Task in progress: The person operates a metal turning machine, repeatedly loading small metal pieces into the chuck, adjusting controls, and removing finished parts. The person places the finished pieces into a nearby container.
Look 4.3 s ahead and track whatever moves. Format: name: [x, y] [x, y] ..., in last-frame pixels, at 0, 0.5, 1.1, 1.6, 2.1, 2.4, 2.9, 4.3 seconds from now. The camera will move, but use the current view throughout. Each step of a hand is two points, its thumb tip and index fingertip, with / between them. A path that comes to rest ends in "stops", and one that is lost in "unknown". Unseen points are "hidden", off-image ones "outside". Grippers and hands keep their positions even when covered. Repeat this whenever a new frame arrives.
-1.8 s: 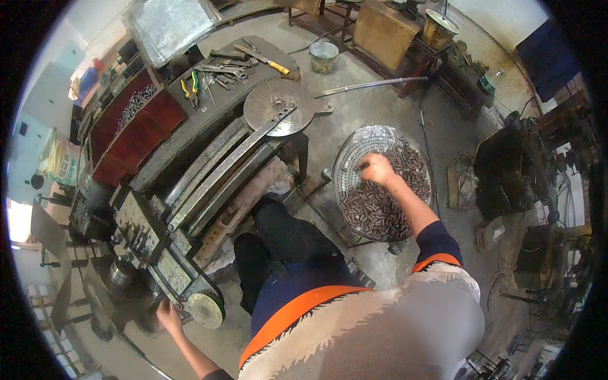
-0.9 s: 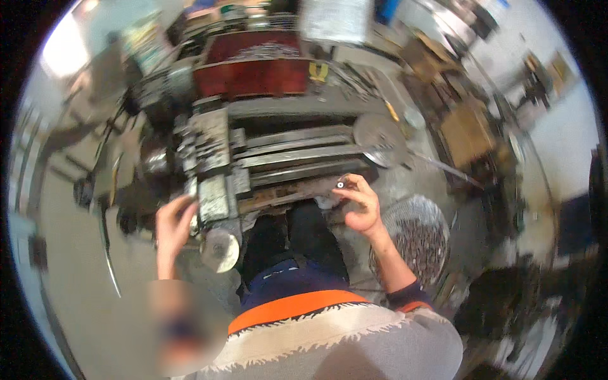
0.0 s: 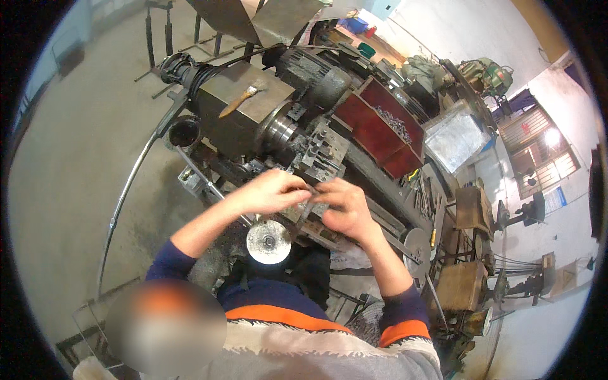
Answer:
small cylindrical metal sleeve: [313, 191] [295, 145] [297, 144] [301, 137] hidden hidden hidden hidden
long chuck clamping lever: [127, 185] [127, 185] [103, 163] [114, 140] stops
chrome cross-slide lever with pale disc: [209, 184] [209, 184] [209, 184] [209, 184] [209, 184] [209, 184] [213, 191] [199, 199]
steel carriage lever with large disc: [436, 302] [436, 302] [436, 302] [436, 302] [436, 302] [433, 293] [419, 298] [426, 303]
left hand: [307, 196]/[306, 194] [121, 195]/[116, 182] [91, 179]/[91, 176] [130, 140]/[130, 130] [177, 170]/[180, 169] [170, 167]/[169, 161] [185, 145]/[185, 150] [160, 161]/[157, 160]
right hand: [328, 214]/[318, 200] [304, 156]/[298, 147] [302, 153]/[298, 146] [315, 156]/[307, 139] [410, 247]/[410, 235] [425, 286]/[434, 274] [416, 304]/[419, 304] [422, 298]/[425, 301]

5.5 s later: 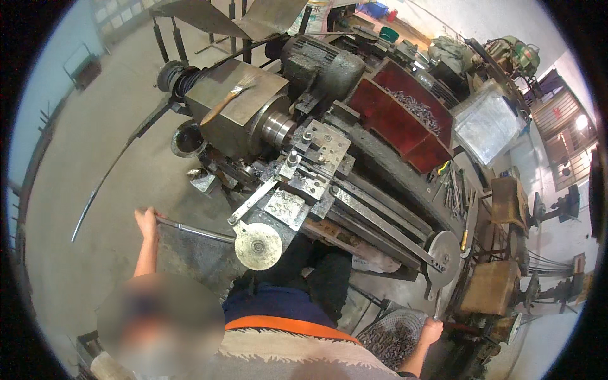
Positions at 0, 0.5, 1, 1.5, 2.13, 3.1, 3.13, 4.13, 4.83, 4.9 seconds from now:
small cylindrical metal sleeve: hidden hidden hidden hidden hidden [279, 168] [278, 168] [291, 138] [295, 136] [296, 133]
long chuck clamping lever: [119, 157] [119, 157] [119, 157] [119, 157] [128, 177] [122, 192] [122, 192] [136, 182] [114, 154] [118, 156]
steel carriage lever with large disc: [436, 315] [456, 309] [456, 316] [456, 316] [456, 316] [456, 316] [456, 316] hidden hidden hidden
left hand: [151, 208]/[147, 207] [145, 220]/[142, 222] [199, 178]/[195, 174] [200, 182]/[196, 176] [137, 190]/[126, 193] [276, 167]/[278, 174] [274, 166]/[276, 174] [139, 201]/[132, 198] [124, 150]/[124, 141] [143, 146]/[143, 134]
right hand: [431, 321]/[433, 324] [452, 305]/[460, 305] [413, 318]/[420, 314] [441, 251]/[445, 241] [293, 142]/[293, 138] [286, 198]/[276, 179] [284, 197]/[274, 179] [296, 142]/[294, 137] [299, 144]/[297, 136] [304, 143]/[301, 131]

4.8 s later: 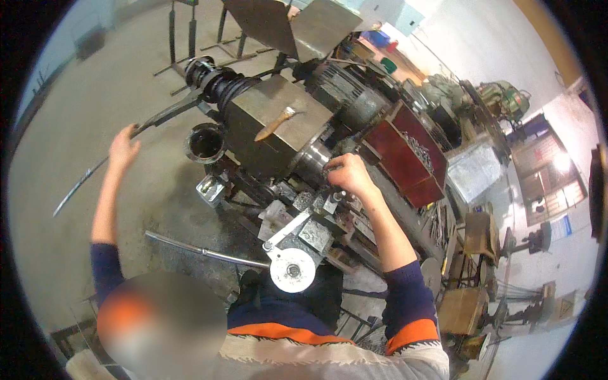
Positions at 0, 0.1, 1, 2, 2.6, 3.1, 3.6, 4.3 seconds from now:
chrome cross-slide lever with pale disc: [205, 252] [205, 252] [207, 253] [208, 247] [220, 234] [238, 213] [235, 213] [235, 209]
steel carriage lever with large disc: hidden hidden [438, 321] [420, 330] [432, 329] [422, 330] [439, 324] [444, 325]
lathe carriage with tool block: hidden hidden [343, 192] [343, 191] [343, 186] [350, 182] stops
left hand: [129, 144]/[130, 133] [152, 144]/[154, 131] [161, 212]/[158, 203] [151, 200]/[149, 196] [170, 185]/[172, 188] [205, 159]/[199, 157] [203, 160]/[199, 160] [202, 189]/[195, 186]
right hand: [332, 177]/[328, 167] [339, 177]/[334, 164] [433, 321]/[437, 318] [408, 338]/[411, 340] [425, 329]/[427, 332] [412, 336]/[413, 340] [432, 324]/[433, 326] [404, 329]/[414, 325]

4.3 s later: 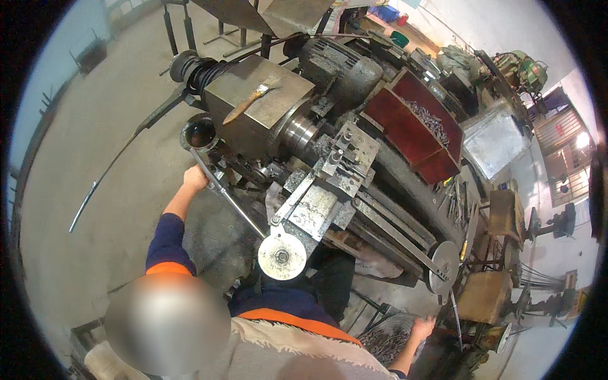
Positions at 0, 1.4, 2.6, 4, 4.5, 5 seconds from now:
long chuck clamping lever: [123, 153] [136, 169] [239, 195] stops
left hand: [206, 177]/[200, 175] [134, 177]/[126, 190] [351, 244]/[360, 235] [249, 173]/[247, 170] [244, 169]/[241, 165] [242, 171]/[241, 168]
right hand: [419, 318]/[430, 314] [314, 151]/[317, 145] [360, 276]/[353, 244] [396, 288]/[404, 276] [393, 341]/[397, 338] [396, 335]/[399, 334]

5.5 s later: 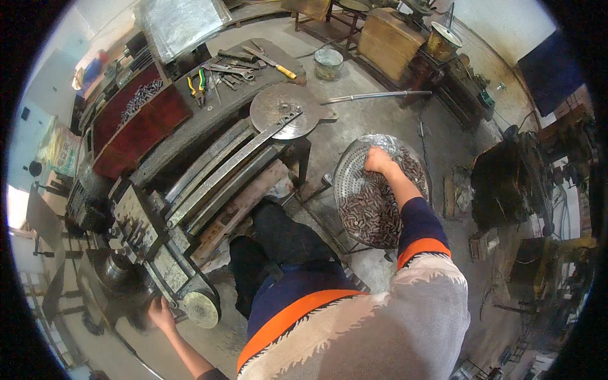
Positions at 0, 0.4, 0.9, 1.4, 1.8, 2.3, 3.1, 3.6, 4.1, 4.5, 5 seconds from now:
small cylindrical metal sleeve: hidden [301, 171] [180, 256] [139, 286] [129, 252] [128, 250] [120, 256] hidden hidden hidden hidden
long chuck clamping lever: [132, 351] [132, 351] [132, 351] [132, 351] outside [166, 375] outside stops
steel carriage lever with large disc: [377, 95] [377, 95] [377, 95] [377, 95] [377, 95] [377, 95] [377, 95] [377, 95] [369, 99] [371, 126] [361, 131]
left hand: [162, 298]/[161, 297] [151, 295]/[146, 289] [190, 257]/[191, 260] [145, 287]/[150, 281] [151, 371]/[144, 370] outside [165, 332]/[162, 333] [174, 326]/[169, 325] [146, 323]/[152, 322] [153, 317]/[154, 319] [150, 318]/[152, 319]
right hand: [369, 164]/[370, 159] [317, 193]/[302, 178] [214, 266]/[194, 256] [158, 274]/[147, 280] [136, 245]/[133, 243] [136, 247]/[133, 246] [132, 243]/[120, 244] [297, 108]/[287, 97] [369, 107]/[370, 99] [375, 133]/[378, 126] [370, 137]/[373, 131]

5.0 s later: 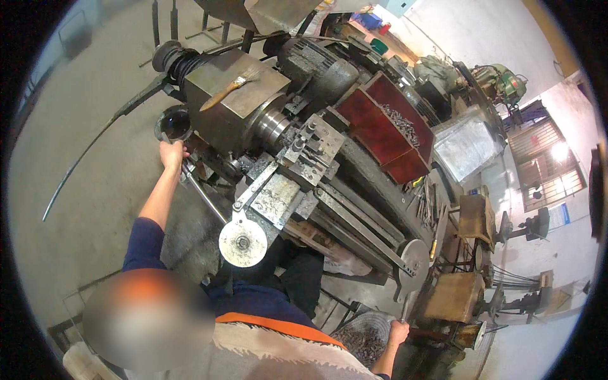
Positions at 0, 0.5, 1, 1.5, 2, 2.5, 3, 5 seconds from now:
chrome cross-slide lever with pale disc: [200, 191] [187, 186] [173, 224] [173, 221] [172, 225] stops
steel carriage lever with large disc: [403, 317] [417, 317] [402, 321] [409, 317] [426, 315] [430, 318] stops
lathe carriage with tool block: [313, 150] [313, 152] [305, 160] [304, 161] [308, 162] [307, 155] stops
left hand: [180, 141]/[177, 142] [155, 147]/[155, 147] [125, 201]/[121, 194] [125, 195]/[123, 191] [128, 182]/[125, 182] [181, 167]/[178, 166] [178, 173]/[174, 167] [265, 162]/[265, 171]
right hand: [396, 324]/[399, 323] [413, 313]/[416, 315] [399, 324]/[399, 330] [403, 322]/[406, 327] [425, 307]/[428, 309] [394, 316]/[403, 312] [420, 265]/[424, 257] [274, 195]/[265, 174]

